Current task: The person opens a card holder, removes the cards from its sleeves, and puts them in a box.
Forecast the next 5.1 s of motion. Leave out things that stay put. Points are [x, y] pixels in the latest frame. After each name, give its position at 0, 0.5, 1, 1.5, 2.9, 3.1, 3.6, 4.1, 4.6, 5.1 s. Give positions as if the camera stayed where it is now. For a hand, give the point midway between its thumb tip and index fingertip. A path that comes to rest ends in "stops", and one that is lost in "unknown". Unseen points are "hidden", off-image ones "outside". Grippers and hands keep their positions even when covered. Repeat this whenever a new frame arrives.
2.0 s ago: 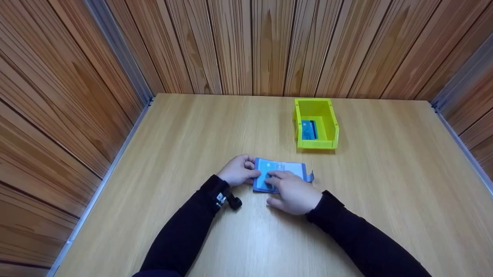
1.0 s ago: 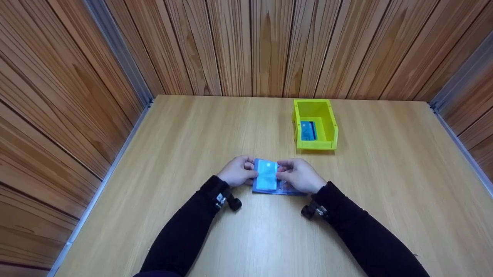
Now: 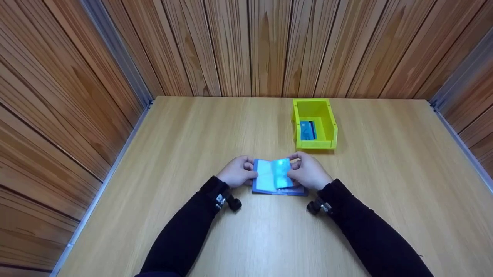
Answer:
teal card: [283, 173] [295, 162] [308, 141] [319, 119] [308, 132] stops
right hand: [292, 167] [305, 157] [320, 138] [328, 117] [297, 176] [296, 177] [296, 178] [295, 176] [295, 169] [286, 164]

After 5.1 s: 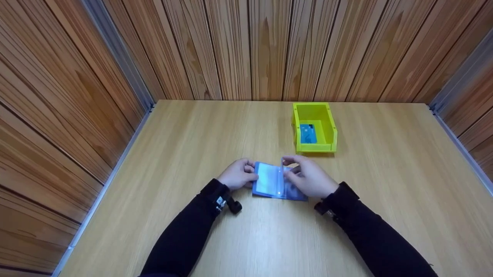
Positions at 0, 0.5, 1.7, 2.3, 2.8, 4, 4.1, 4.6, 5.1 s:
dark blue striped card: hidden [268, 180] [270, 180] [269, 181] [288, 180] [315, 124] [313, 126] [308, 136] [309, 136]
right hand: [286, 167] [276, 192] [284, 176] [284, 177] [297, 173] [326, 118] [323, 119] [319, 125] [287, 152]

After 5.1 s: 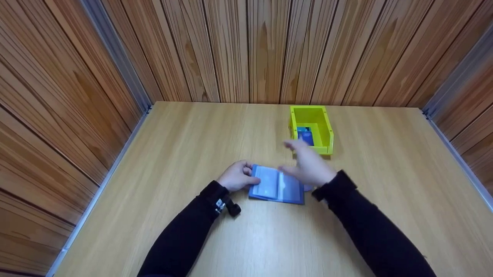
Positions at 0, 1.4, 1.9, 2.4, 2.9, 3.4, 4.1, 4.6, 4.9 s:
blue card with lettering: hidden [267, 183] [266, 183] [266, 183] [266, 183] [266, 184] [266, 183] [270, 183] [289, 177]
right hand: [284, 154] [276, 176] [292, 184] [289, 180] [277, 174] [277, 178] [278, 178] [282, 178] [295, 166]

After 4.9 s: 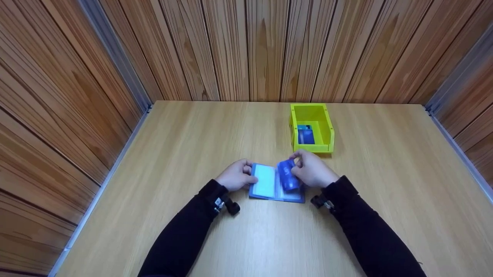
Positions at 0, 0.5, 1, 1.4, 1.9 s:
blue card with lettering: [289, 175] [314, 130] [307, 130] [304, 136] [304, 137]
right hand: [295, 164] [325, 122] [317, 120] [310, 131] [308, 130]

